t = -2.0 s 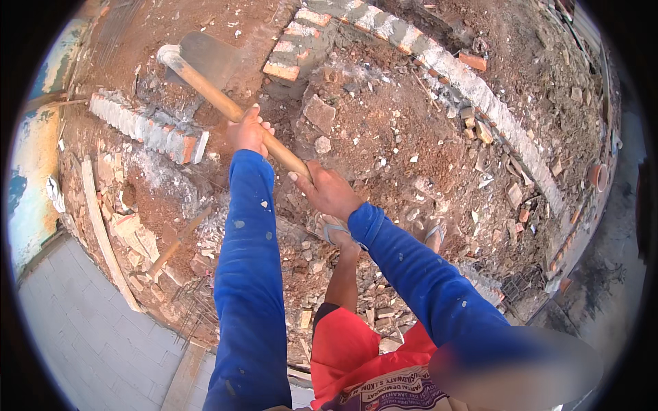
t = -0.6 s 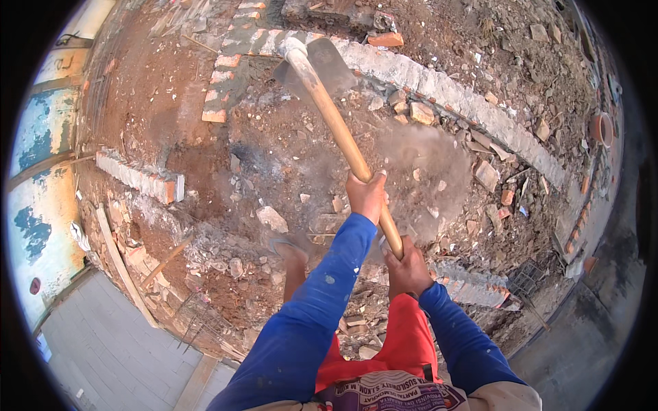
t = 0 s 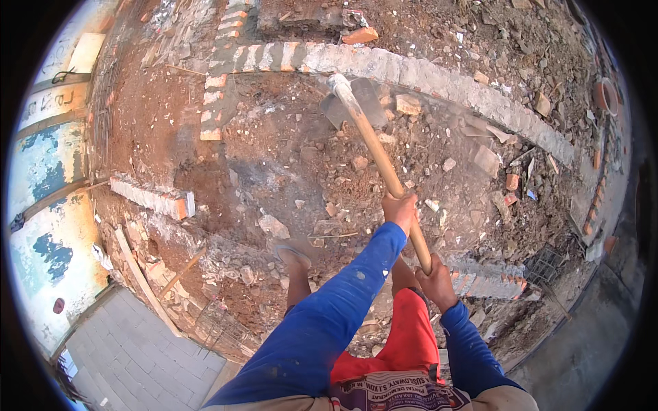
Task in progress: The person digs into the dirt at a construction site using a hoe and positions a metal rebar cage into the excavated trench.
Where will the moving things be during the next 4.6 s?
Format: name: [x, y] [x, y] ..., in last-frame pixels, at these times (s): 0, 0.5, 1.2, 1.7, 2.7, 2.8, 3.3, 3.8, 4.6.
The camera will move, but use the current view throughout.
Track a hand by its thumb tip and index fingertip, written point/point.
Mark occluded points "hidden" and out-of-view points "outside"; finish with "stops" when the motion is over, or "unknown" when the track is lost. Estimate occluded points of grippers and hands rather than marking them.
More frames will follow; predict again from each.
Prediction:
wooden-handled hoe: [374, 147] [313, 113] [286, 145] [246, 120] [446, 225] [456, 233] [359, 233] [457, 260] [508, 258]
left hand: [416, 196]/[407, 194] [354, 155]/[346, 156] [320, 170]/[313, 172] [281, 143]/[276, 146] [470, 284]/[461, 278] [477, 292]/[469, 285] [386, 233]/[381, 238] [474, 263]/[469, 267] [509, 279]/[505, 279]
right hand: [420, 270]/[428, 265] [368, 230]/[378, 228] [330, 243]/[343, 239] [290, 204]/[304, 206] [453, 334]/[457, 328] [458, 341]/[464, 334] [418, 293]/[421, 280] [492, 319]/[496, 307] [495, 329]/[502, 324]

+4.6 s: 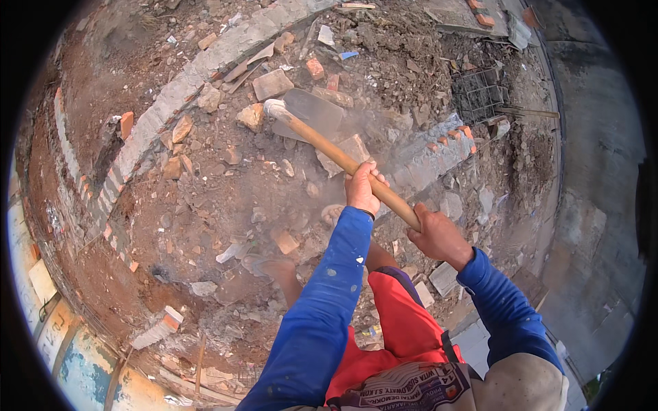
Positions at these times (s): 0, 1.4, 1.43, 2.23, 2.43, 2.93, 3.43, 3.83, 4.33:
wooden-handled hoe: [329, 149] [82, 328] [82, 327] [122, 265] [129, 259] [137, 227] [95, 312] [123, 277] [152, 244]
left hand: [368, 164]/[364, 168] [87, 307]/[91, 311] [87, 306]/[91, 310] [138, 245]/[141, 246] [146, 234]/[149, 236] [128, 200]/[135, 203] [102, 292]/[105, 295] [137, 265]/[140, 266] [167, 216]/[173, 219]
right hand: [407, 235]/[415, 220] [104, 309]/[109, 301] [102, 309]/[107, 301] [134, 255]/[147, 246] [143, 246]/[153, 231] [170, 185]/[170, 168] [114, 290]/[122, 282] [140, 271]/[151, 268] [171, 228]/[182, 217]

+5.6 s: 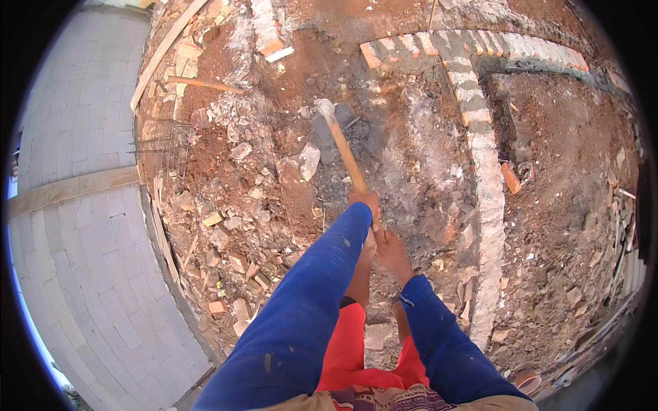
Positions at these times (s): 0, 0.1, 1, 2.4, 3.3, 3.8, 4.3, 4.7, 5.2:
wooden-handled hoe: [347, 154] [340, 180] [377, 116] [443, 191] [421, 109] [432, 224] [439, 301] [450, 292] [390, 270]
left hand: [375, 194]/[371, 198] [371, 217]/[367, 222] [387, 148]/[380, 147] [430, 222]/[426, 221] [431, 166]/[421, 157] [425, 244]/[421, 245] [431, 333]/[427, 331] [444, 335]/[439, 330] [388, 375]/[378, 369]
right hand: [377, 229]/[381, 242] [370, 261]/[374, 269] [373, 193]/[375, 203] [426, 263]/[421, 268] [412, 225]/[411, 226] [430, 294]/[418, 301] [422, 372]/[421, 373] [446, 353]/[428, 354] [377, 280]/[382, 279]

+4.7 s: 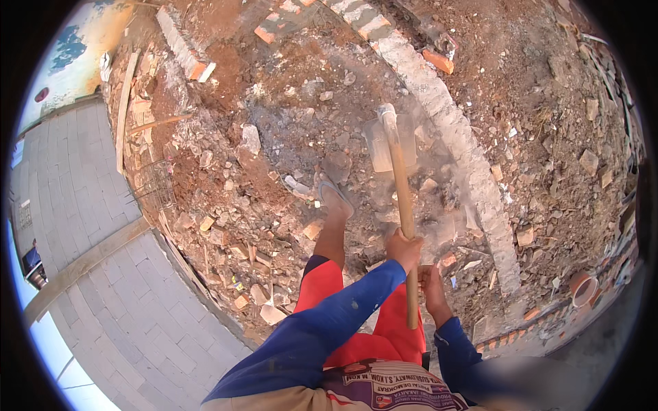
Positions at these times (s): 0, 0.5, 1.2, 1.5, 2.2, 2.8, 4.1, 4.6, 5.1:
wooden-handled hoe: [402, 187] [323, 186] [226, 160] [249, 195] [223, 194] [281, 247] [237, 128] [241, 109] [205, 102]
left hand: [419, 239]/[412, 236] [360, 300]/[352, 297] [270, 181]/[271, 183] [281, 215]/[282, 216] [256, 196]/[258, 197] [324, 296]/[323, 299] [324, 147]/[326, 159] [303, 131]/[302, 136] [269, 119]/[269, 123]
right hand: [435, 263]/[416, 271] [317, 201]/[323, 198] [241, 171]/[243, 161] [270, 208]/[271, 194] [243, 199]/[242, 187] [289, 271]/[294, 264] [245, 146]/[255, 138] [252, 122]/[260, 115] [221, 110]/[225, 106]

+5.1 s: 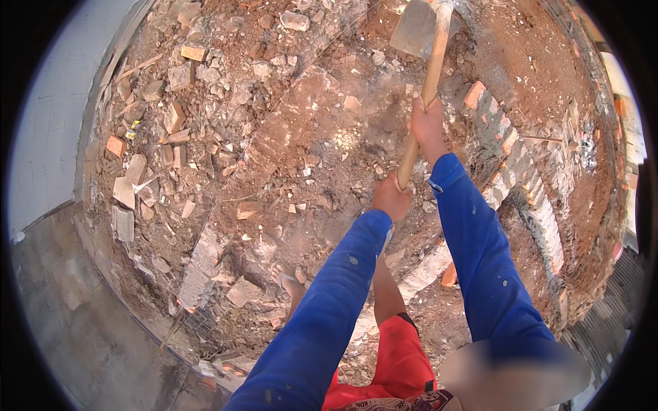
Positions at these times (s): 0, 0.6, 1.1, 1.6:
wooden-handled hoe: [433, 74] [291, 212] [282, 281] [396, 102]
left hand: [410, 191]/[401, 183] [314, 303]/[314, 301] [274, 369]/[268, 364] [384, 218]/[373, 208]
right hand: [417, 99]/[422, 105] [296, 229]/[310, 217] [264, 308]/[268, 305] [379, 133]/[392, 125]

